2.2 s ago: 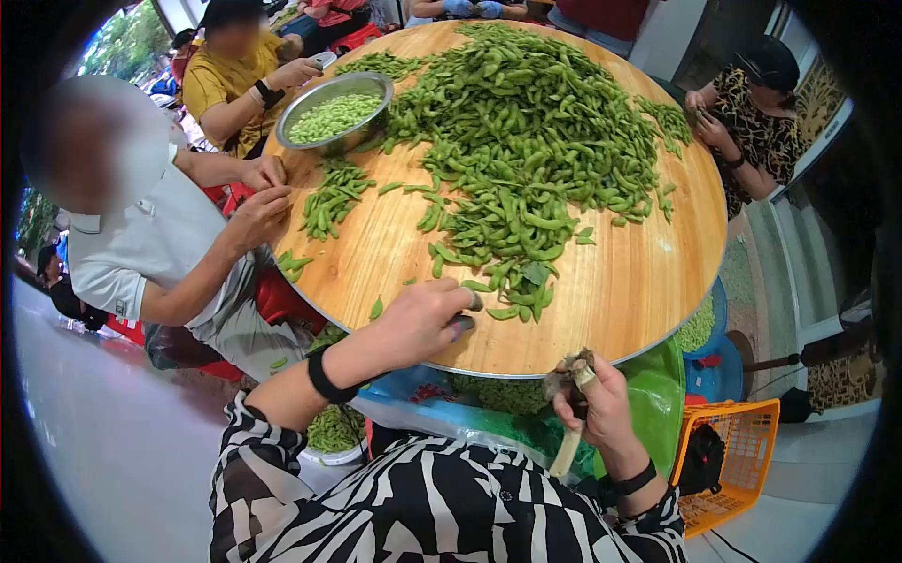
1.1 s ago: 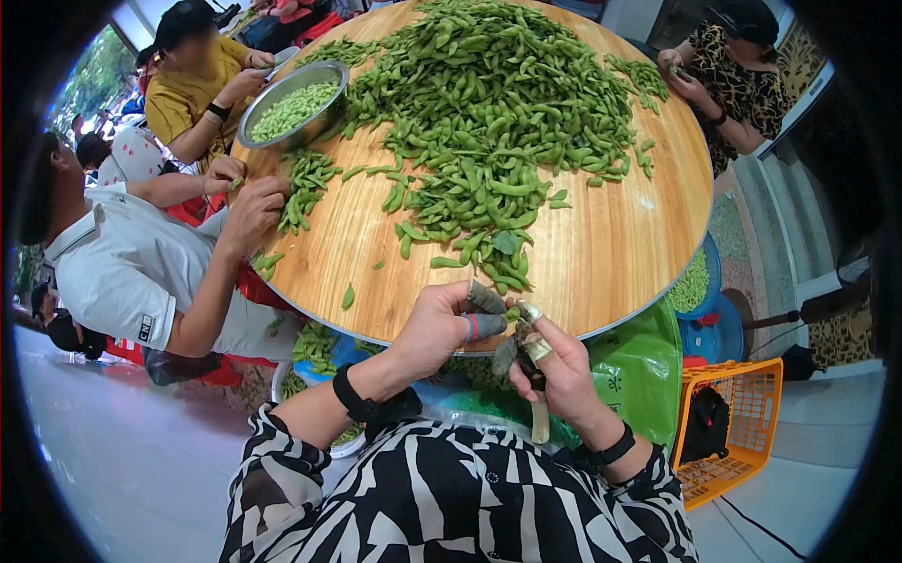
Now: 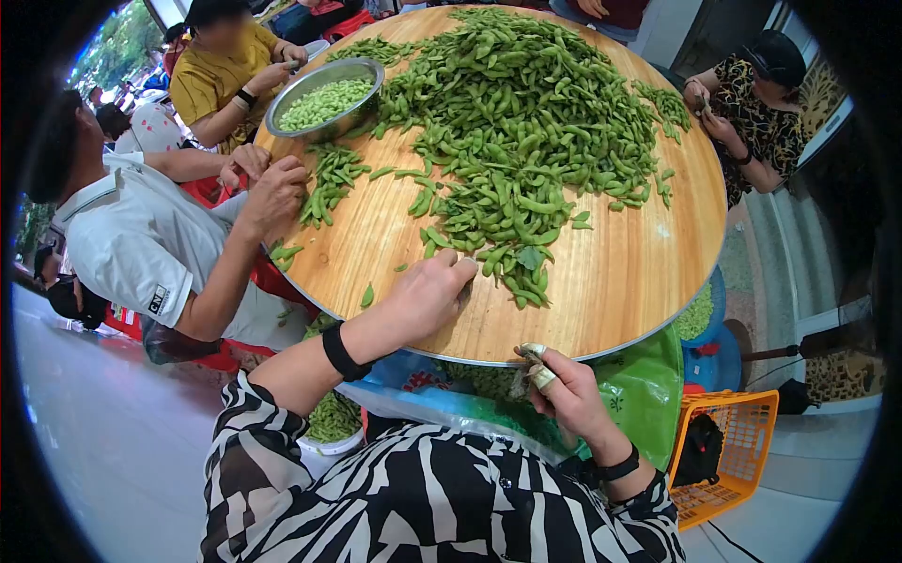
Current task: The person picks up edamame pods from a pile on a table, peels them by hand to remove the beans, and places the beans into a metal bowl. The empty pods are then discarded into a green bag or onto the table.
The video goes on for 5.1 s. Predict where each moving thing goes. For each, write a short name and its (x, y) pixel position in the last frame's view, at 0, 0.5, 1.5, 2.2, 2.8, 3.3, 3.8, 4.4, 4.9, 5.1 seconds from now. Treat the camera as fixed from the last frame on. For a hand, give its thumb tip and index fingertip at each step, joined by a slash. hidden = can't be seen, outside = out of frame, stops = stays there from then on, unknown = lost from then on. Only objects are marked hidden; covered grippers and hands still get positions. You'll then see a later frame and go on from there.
small knife with cream handle: (555, 408) (549, 400) hidden (548, 388) (568, 403) (558, 399) (554, 401) (567, 409) (568, 369) (556, 387)
green edamame pod: (485, 293) (502, 314) (532, 340) hidden hidden hidden hidden hidden hidden hidden
green edamame pod: hidden hidden hidden hidden hidden (540, 320) (539, 322) (546, 345) (546, 361) hidden
left hand: (459, 293)/(461, 277) (500, 324)/(505, 309) (520, 333)/(524, 332) (377, 372)/(383, 358) (427, 265)/(426, 242) (529, 331)/(534, 313) (531, 330)/(532, 307) (532, 339)/(530, 320) (537, 359)/(541, 343) (448, 393)/(460, 379)
right hand: (537, 373)/(519, 352) (541, 346)/(519, 325) (546, 356)/(533, 325) (541, 401)/(538, 380) (558, 367)/(537, 344) (561, 337)/(537, 311) (554, 346)/(535, 312) (561, 360)/(536, 336) (551, 374)/(552, 353) (547, 397)/(549, 383)

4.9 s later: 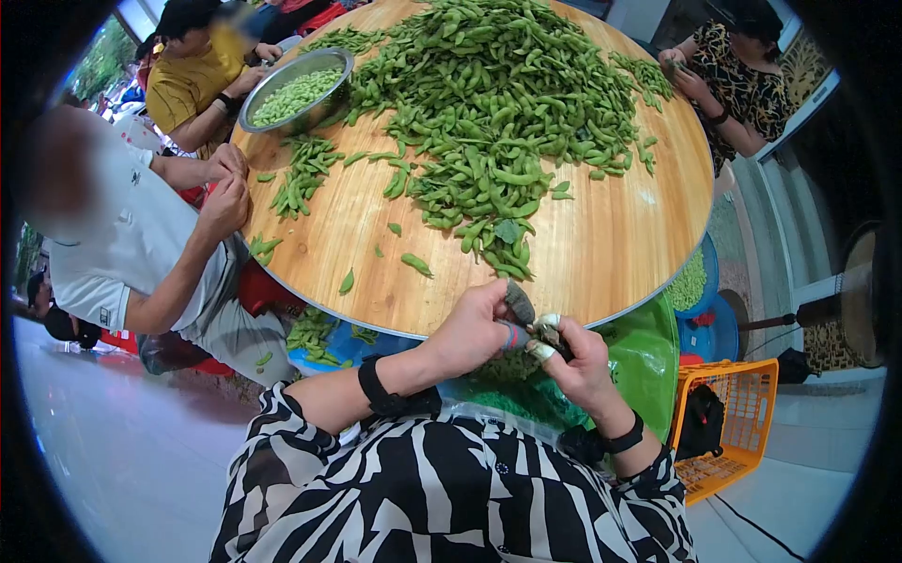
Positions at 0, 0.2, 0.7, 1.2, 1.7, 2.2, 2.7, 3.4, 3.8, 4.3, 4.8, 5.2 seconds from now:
small knife with cream handle: (555, 342) (545, 362) (558, 380) (556, 380) (550, 378) (559, 385) (554, 391) (566, 335) (564, 368) (555, 348) (542, 357) (532, 363)
green edamame pod: (416, 263) (416, 263) (470, 282) (531, 305) (526, 297) (528, 317) (531, 306) (533, 319) (528, 320) (523, 330) hidden hidden
left hand: (522, 334)/(525, 317) (432, 374)/(443, 359) (428, 270)/(429, 257) (516, 310)/(519, 294) (523, 309)/(519, 278) (513, 320)/(514, 294) (508, 316)/(521, 298) (515, 312)/(514, 307) (518, 320)/(521, 322) (499, 331)/(507, 308) (509, 357)/(520, 328) (489, 378)/(499, 345)
right hand: (538, 349)/(538, 327) (536, 373)/(538, 358) (544, 341)/(525, 324) (548, 320)/(524, 302) (542, 323)/(523, 291) (541, 331)/(517, 305) (548, 322)/(526, 298) (539, 328)/(546, 309) (542, 322)/(541, 327) (534, 350)/(540, 329) (526, 348)/(536, 352) (519, 380)/(527, 364)

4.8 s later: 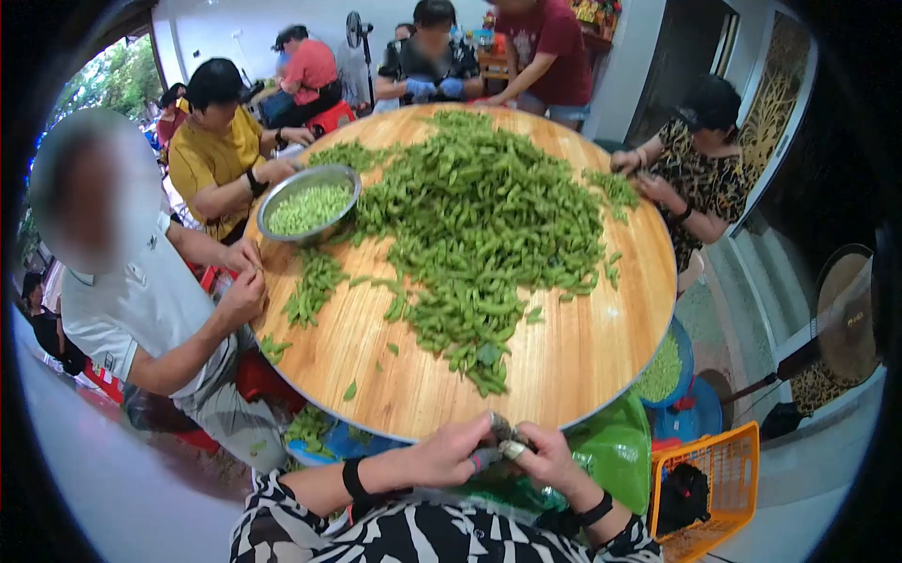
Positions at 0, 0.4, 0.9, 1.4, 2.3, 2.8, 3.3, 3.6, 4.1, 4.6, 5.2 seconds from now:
small knife with cream handle: (516, 453) (509, 459) (527, 454) (569, 464) (511, 451) (509, 454) (515, 459) (515, 470) (515, 464) (518, 433) (507, 451)
green edamame pod: hidden hidden hidden hidden (491, 386) (495, 391) (495, 405) (489, 417) (497, 407) (491, 428) (484, 450)
left hand: (488, 455)/(497, 432) (472, 471)/(480, 445) (432, 391)/(443, 376) (451, 380)/(456, 364) (485, 394)/(488, 373) (490, 398)/(496, 384) (485, 407)/(487, 402) (469, 424)/(475, 412) (485, 419)/(483, 412) (491, 427)/(488, 438) (466, 460)/(467, 459)
right hand: (503, 447)/(512, 450) (497, 472)/(504, 460) (511, 461)/(506, 448) (569, 411)/(540, 406) (512, 400)/(493, 374) (510, 409)/(493, 384) (508, 416)/(489, 396) (503, 422)/(482, 408) (506, 426)/(490, 404) (494, 442)/(499, 423) (497, 458)/(498, 448)

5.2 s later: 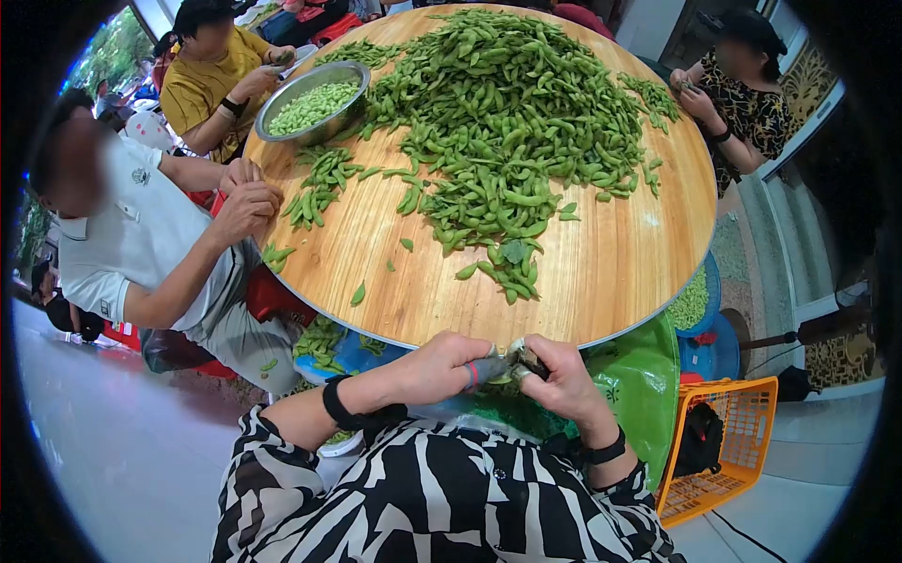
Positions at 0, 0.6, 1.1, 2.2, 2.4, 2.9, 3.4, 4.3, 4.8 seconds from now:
small knife with cream handle: (536, 369) (546, 392) (546, 386) (555, 352) (549, 370) (557, 391) (556, 383) (543, 350) (559, 389)
green edamame pod: (467, 270) (501, 291) (531, 310) (540, 334) (499, 353) hidden hidden hidden hidden
green edamame pod: hidden hidden hidden hidden hidden hidden hidden (539, 290) (552, 328)
left hand: (488, 377)/(489, 375) (454, 276)/(477, 267) (527, 316)/(537, 304) (527, 332)/(531, 332) (477, 354)/(483, 343) (509, 291)/(519, 280) (509, 294)/(513, 283) (522, 292)/(530, 284) (532, 320)/(543, 321)
right hand: (524, 377)/(526, 364) (533, 354)/(513, 342) (547, 334)/(533, 300) (535, 355)/(535, 321) (530, 371)/(527, 349) (550, 360)/(534, 334) (564, 329)/(547, 303) (548, 306)/(529, 284) (566, 335)/(538, 320)

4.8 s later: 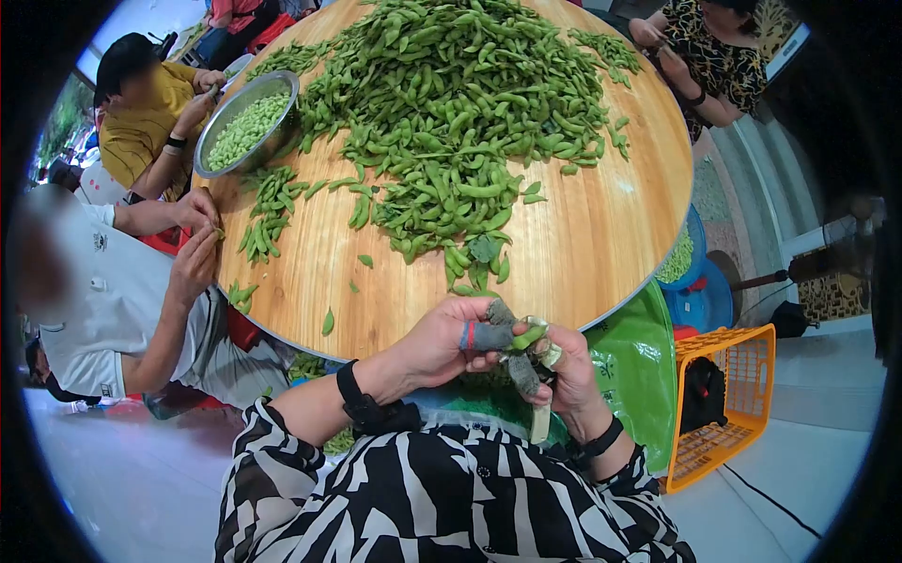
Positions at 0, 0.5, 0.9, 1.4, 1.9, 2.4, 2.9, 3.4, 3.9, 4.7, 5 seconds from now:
small knife with cream handle: (543, 398) (559, 420) (565, 423) (573, 362) (566, 361) (548, 385) (543, 399) (563, 397) (548, 401) hidden hidden
green edamame pod: (527, 336) (540, 346) (559, 346) (550, 339) (536, 369) (520, 355) (366, 419) hidden hidden hidden hidden
green edamame pod: hidden (467, 292) (467, 292) (467, 292) (467, 292) (467, 292) (467, 292) (497, 306) (528, 320) (543, 344) (545, 353)
left hand: (505, 332)/(517, 328) (500, 363)/(526, 345) (540, 359)/(549, 340) (519, 362)/(527, 353) (517, 380)/(517, 370) (512, 369)/(512, 372) (354, 411)/(359, 397) (484, 306)/(484, 298) (513, 331)/(522, 323) (531, 322)/(541, 329) (534, 355)/(533, 357)
right hand: (543, 342)/(512, 328) (551, 360)/(523, 337) (565, 364)/(537, 339) (548, 361)/(568, 331) (554, 364)/(557, 351) (527, 387)/(534, 369) (535, 398)/(534, 384) (564, 348)/(543, 325) (552, 346)/(529, 314) (554, 356)/(551, 325) (549, 371)/(551, 344)

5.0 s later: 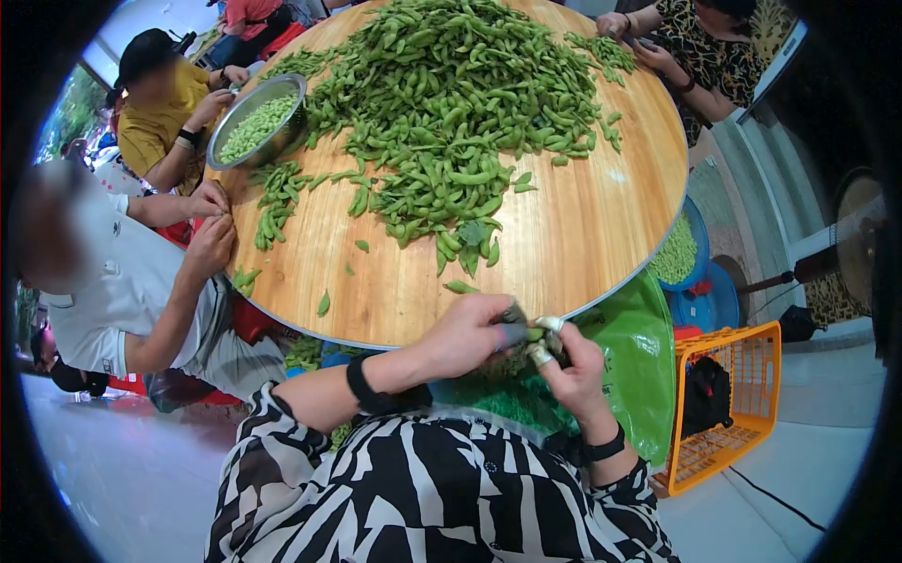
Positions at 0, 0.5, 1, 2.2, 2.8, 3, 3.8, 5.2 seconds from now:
small knife with cream handle: hidden hidden (540, 377) hidden (554, 387) (553, 390) (551, 384) (545, 357)
green edamame pod: (461, 287) (467, 292) (523, 302) (534, 324) (530, 327) (530, 329) (531, 320) hidden
left hand: (520, 333)/(519, 335) (439, 292)/(442, 278) (510, 309)/(513, 306) (530, 306)/(537, 312) (527, 342)/(538, 314) (525, 348)/(542, 320) (518, 330)/(527, 321) (416, 378)/(415, 369)
right hand: (537, 351)/(538, 323) (533, 353)/(523, 328) (540, 325)/(521, 296) (543, 339)/(539, 306) (549, 339)/(541, 331) (549, 343)/(541, 333) (546, 339)/(526, 311) (527, 361)/(525, 345)

